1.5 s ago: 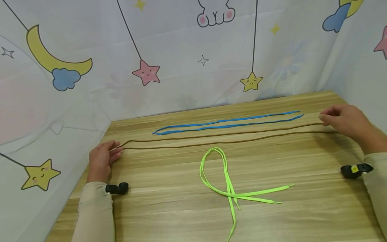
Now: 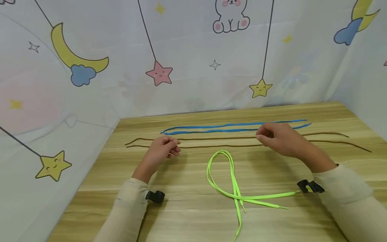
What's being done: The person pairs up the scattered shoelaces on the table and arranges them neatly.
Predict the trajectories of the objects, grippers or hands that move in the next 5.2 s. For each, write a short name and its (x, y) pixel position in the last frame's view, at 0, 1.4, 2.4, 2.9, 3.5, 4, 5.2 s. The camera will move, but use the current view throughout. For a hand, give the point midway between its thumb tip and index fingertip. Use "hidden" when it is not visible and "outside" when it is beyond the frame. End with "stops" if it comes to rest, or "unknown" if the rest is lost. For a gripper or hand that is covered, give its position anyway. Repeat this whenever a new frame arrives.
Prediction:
neon green shoelace: (211, 161) (211, 161) (219, 196) (217, 192) (215, 184) (220, 164) (222, 145)
left hand: (176, 142) (206, 182) (213, 195) (210, 191) (209, 189) (204, 166) (192, 147)
right hand: (253, 138) (227, 172) (226, 197) (228, 197) (235, 188) (249, 172) (263, 149)

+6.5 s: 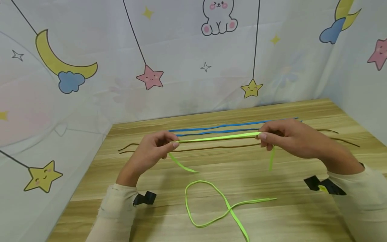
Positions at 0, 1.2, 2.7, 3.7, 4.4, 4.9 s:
neon green shoelace: (216, 138) (219, 134) (224, 137) (225, 146) (226, 150) (227, 152)
left hand: (175, 143) (166, 140) (160, 142) (158, 151) (156, 153) (156, 154)
right hand: (259, 141) (267, 135) (283, 134) (283, 136) (288, 138) (292, 141)

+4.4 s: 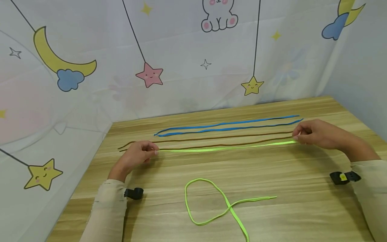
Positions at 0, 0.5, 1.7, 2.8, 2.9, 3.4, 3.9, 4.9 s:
left hand: (156, 151) (155, 152) (151, 154) (148, 153) (148, 153) (147, 151) (146, 149) (164, 149)
right hand: (289, 136) (292, 139) (296, 137) (299, 134) (299, 134) (297, 132) (300, 133) (289, 129)

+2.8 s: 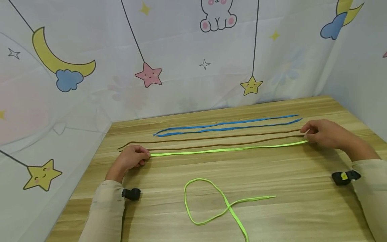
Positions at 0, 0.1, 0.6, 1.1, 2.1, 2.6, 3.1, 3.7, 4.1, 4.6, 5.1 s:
left hand: (147, 154) (147, 154) (146, 151) (146, 149) (163, 149) (176, 155) (184, 166) (191, 175) (194, 180) (193, 182) (198, 172)
right hand: (298, 133) (298, 134) (296, 132) (299, 132) (288, 129) (276, 132) (255, 138) (243, 150) (239, 155) (234, 160) (227, 165)

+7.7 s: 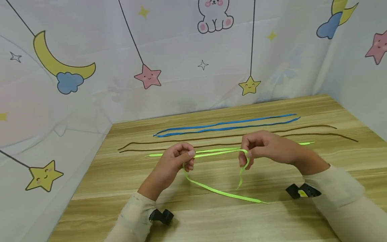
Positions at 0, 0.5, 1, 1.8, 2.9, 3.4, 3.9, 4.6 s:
neon green shoelace: (203, 153) (208, 146) (208, 142) (213, 138) (223, 144) (225, 145) (226, 152) hidden
left hand: (191, 153) (182, 148) (168, 142) (162, 140) (162, 146) (161, 149) (161, 155) unknown
right hand: (244, 155) (254, 144) (255, 140) (269, 130) (290, 137) (292, 139) (298, 146) unknown

